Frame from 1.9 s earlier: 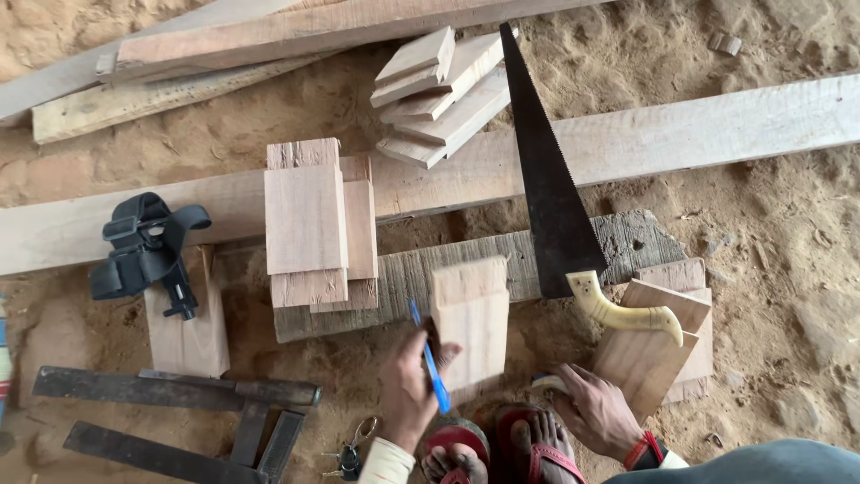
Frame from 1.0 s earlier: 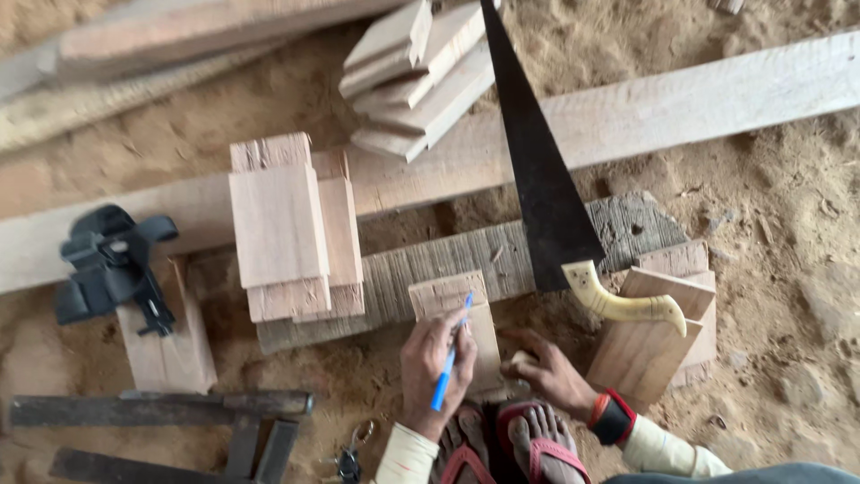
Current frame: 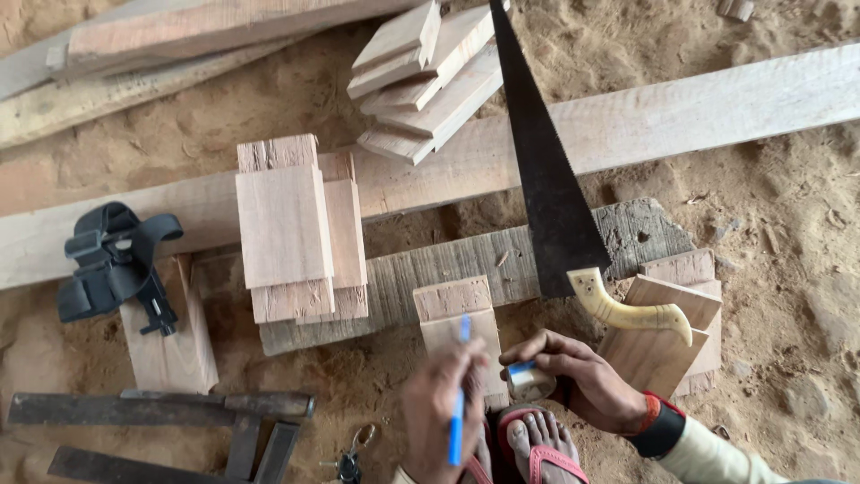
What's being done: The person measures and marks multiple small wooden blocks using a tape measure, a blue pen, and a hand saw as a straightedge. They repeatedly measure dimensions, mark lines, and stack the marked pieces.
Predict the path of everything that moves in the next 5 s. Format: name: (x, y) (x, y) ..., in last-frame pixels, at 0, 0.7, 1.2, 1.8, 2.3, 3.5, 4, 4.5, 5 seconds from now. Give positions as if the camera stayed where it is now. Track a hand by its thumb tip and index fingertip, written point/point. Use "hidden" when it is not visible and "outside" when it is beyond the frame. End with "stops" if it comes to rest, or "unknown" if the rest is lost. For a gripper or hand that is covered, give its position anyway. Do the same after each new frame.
blue pen: (460, 393) (368, 395) (352, 382) (383, 403) (431, 357) (434, 346) (432, 349) (426, 337) (430, 334)
small white tape measure: (527, 379) (534, 313) (516, 298) (510, 302) (504, 303) (503, 304) (502, 303) (505, 291) (503, 291)
left hand: (483, 356)/(481, 340) (397, 348)/(391, 348) (366, 346)/(354, 346) (391, 374)/(394, 352) (470, 324)/(467, 316) (473, 318)/(471, 309) (473, 318)/(470, 308) (464, 308)/(463, 302) (468, 306)/(467, 298)
right hand: (546, 354)/(531, 356) (531, 321)/(524, 303) (512, 297)/(506, 295) (512, 299)/(499, 297) (518, 302)/(502, 295) (513, 303)/(500, 296) (513, 304)/(500, 297) (512, 290)/(498, 287) (511, 287)/(498, 284)

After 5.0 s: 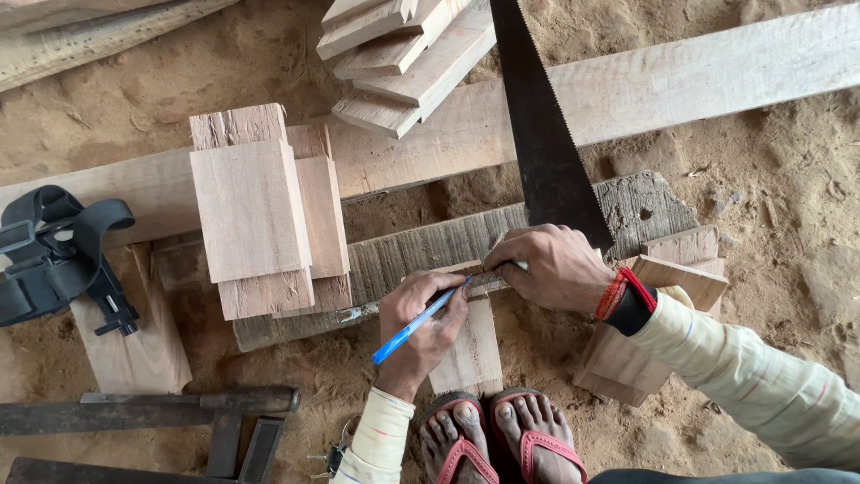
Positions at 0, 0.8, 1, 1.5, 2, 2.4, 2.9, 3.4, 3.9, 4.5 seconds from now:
blue pen: (421, 320) (424, 320) (424, 321) (399, 349) (424, 386) (408, 381) (403, 387) (401, 394) (420, 379) (475, 359)
small white tape measure: (499, 273) (499, 272) (499, 273) (523, 309) (514, 338) stops
hand saw with cream handle: (555, 181) (555, 181) (555, 181) (555, 181) (543, 161) (556, 193) (502, 167) (491, 175) stops
left hand: (461, 290)/(460, 281) (463, 288)/(461, 278) (464, 290)/(462, 280) (442, 313)/(440, 303) (442, 360)/(436, 346) (425, 359)/(416, 345) (421, 357)/(412, 341) (425, 367)/(419, 349) (427, 364)/(423, 330) (478, 326)/(473, 302)
right hand: (506, 269)/(491, 265) (505, 269)/(490, 265) (506, 269)/(491, 266) (511, 310)/(500, 282) (556, 248)/(572, 212) (565, 250)/(593, 182) (520, 253)/(526, 202) (504, 258)/(508, 204) stops

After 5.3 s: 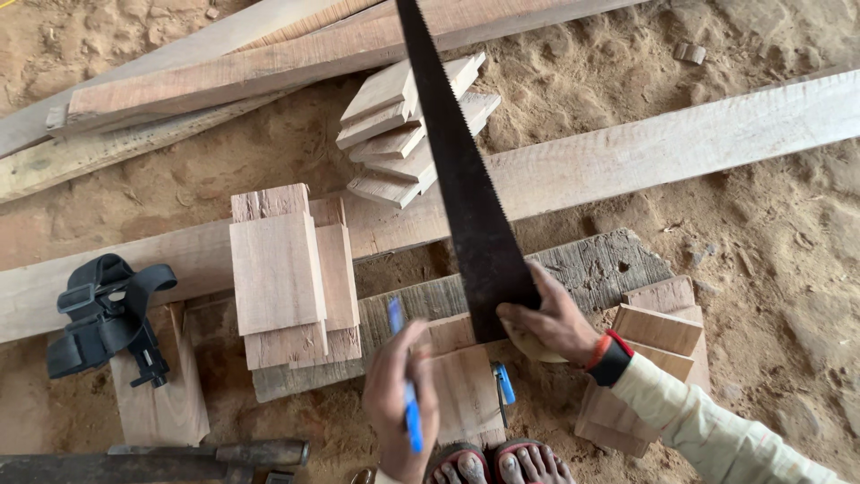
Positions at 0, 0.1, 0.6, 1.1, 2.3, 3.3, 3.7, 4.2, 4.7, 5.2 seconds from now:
wooden block with stepped ends: (464, 382) (464, 382) (456, 383) (319, 348) (265, 276) stops
wooden block with stepped ends: (645, 368) (645, 368) (645, 368) (645, 368) (645, 368) (647, 384) (723, 378) (553, 353) (465, 383) (465, 381)
blue pen: (406, 376) (392, 406) (422, 433) (253, 416) (236, 324) (318, 410) (340, 432) (449, 420) (432, 453) (428, 452)
hand saw with cream handle: (485, 239) (505, 235) (538, 226) (537, 230) (536, 229) (544, 228) stops
left hand: (417, 345)/(416, 327) (401, 382)/(392, 361) (451, 403)/(415, 387) (293, 378)/(272, 361) (283, 304)/(233, 290) (493, 418)/(478, 390) (457, 417)/(443, 394) (475, 403)/(460, 381) (453, 427)/(439, 412) (447, 429)/(430, 413)
right hand: (505, 310)/(505, 269) (520, 296)/(524, 260) (539, 269)/(542, 247) (536, 265)/(544, 244) (536, 266)/(544, 243) (681, 331)/(683, 301) (814, 366)/(825, 345) (627, 299)/(622, 276) (490, 341)/(483, 297) (568, 309)/(569, 293)

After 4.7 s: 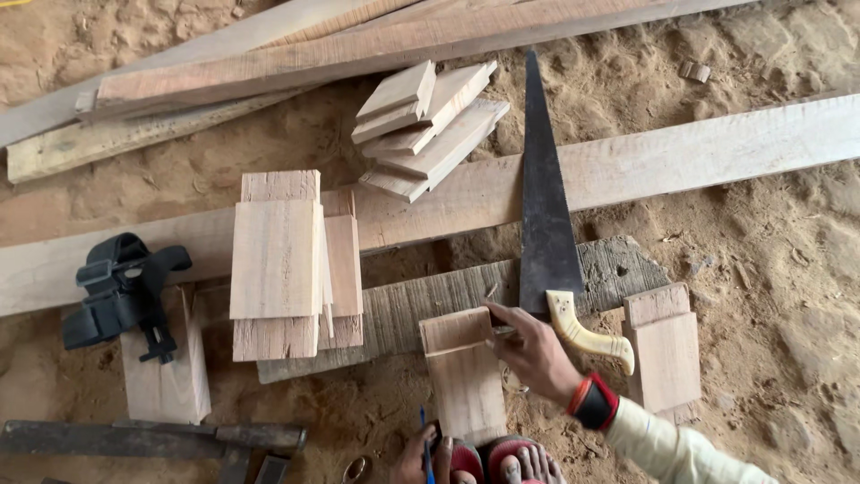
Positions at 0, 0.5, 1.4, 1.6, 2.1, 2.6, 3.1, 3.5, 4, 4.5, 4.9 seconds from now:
blue pen: (426, 450) (422, 450) (387, 471) (422, 461) (327, 410) (335, 412) (377, 414) (422, 385) (439, 374) stops
small white tape measure: (517, 375) (517, 375) (533, 396) (501, 409) (534, 323) (514, 337) (508, 339) stops
left hand: (448, 425)/(436, 411) (443, 428)/(426, 411) (393, 456)/(396, 424) (434, 428)/(442, 409) (365, 381)/(363, 378) (354, 382)/(355, 371) (369, 400)/(405, 374) (457, 356)/(462, 348) (475, 350)/(473, 339) stops
right hand: (490, 341)/(485, 298) (567, 314)/(569, 298) (541, 403)/(516, 385) (506, 418)/(499, 403) (539, 316)/(524, 317) (519, 331)/(505, 329) stops

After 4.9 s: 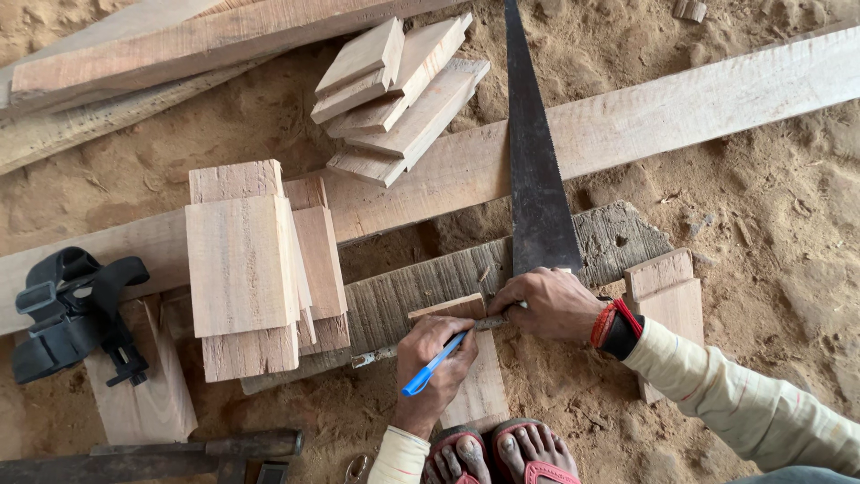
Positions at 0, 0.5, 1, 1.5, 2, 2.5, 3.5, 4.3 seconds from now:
blue pen: (437, 362) (417, 353) (364, 379) (374, 380) (381, 376) (378, 376) (366, 378) (386, 376)
left hand: (472, 332)/(468, 321) (459, 322)/(459, 318) (403, 344)/(404, 335) (416, 343)/(416, 338) (419, 344)/(417, 336) (421, 343)/(418, 338) (405, 339)/(404, 330) (422, 331)/(419, 323)

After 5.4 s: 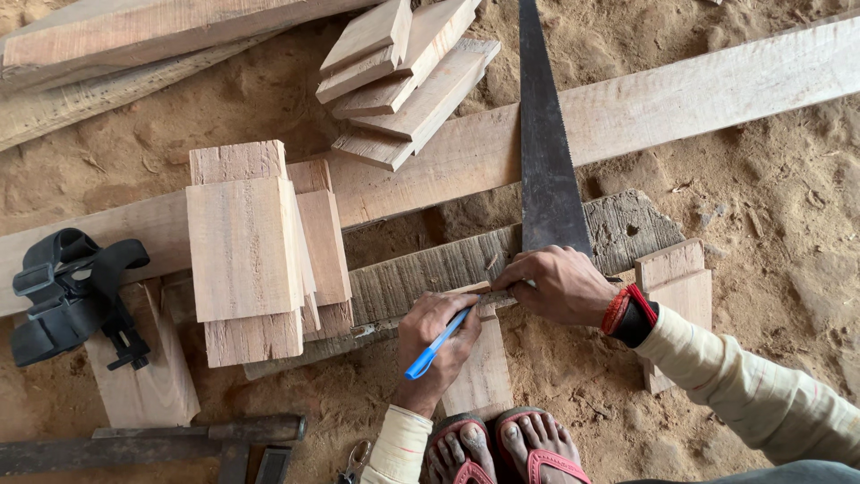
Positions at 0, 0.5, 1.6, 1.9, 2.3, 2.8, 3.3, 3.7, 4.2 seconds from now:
blue pen: (439, 342) (437, 339) (436, 338) (438, 338) (358, 360) (366, 353) (368, 354) (362, 353) (373, 354)
left hand: (473, 309)/(472, 295) (472, 307)/(470, 296) (471, 305)/(469, 292) (470, 306)/(468, 295) (401, 319)/(400, 309) (405, 320)/(402, 308) (413, 320)/(410, 312) (409, 319)/(405, 311) (417, 321)/(414, 313)

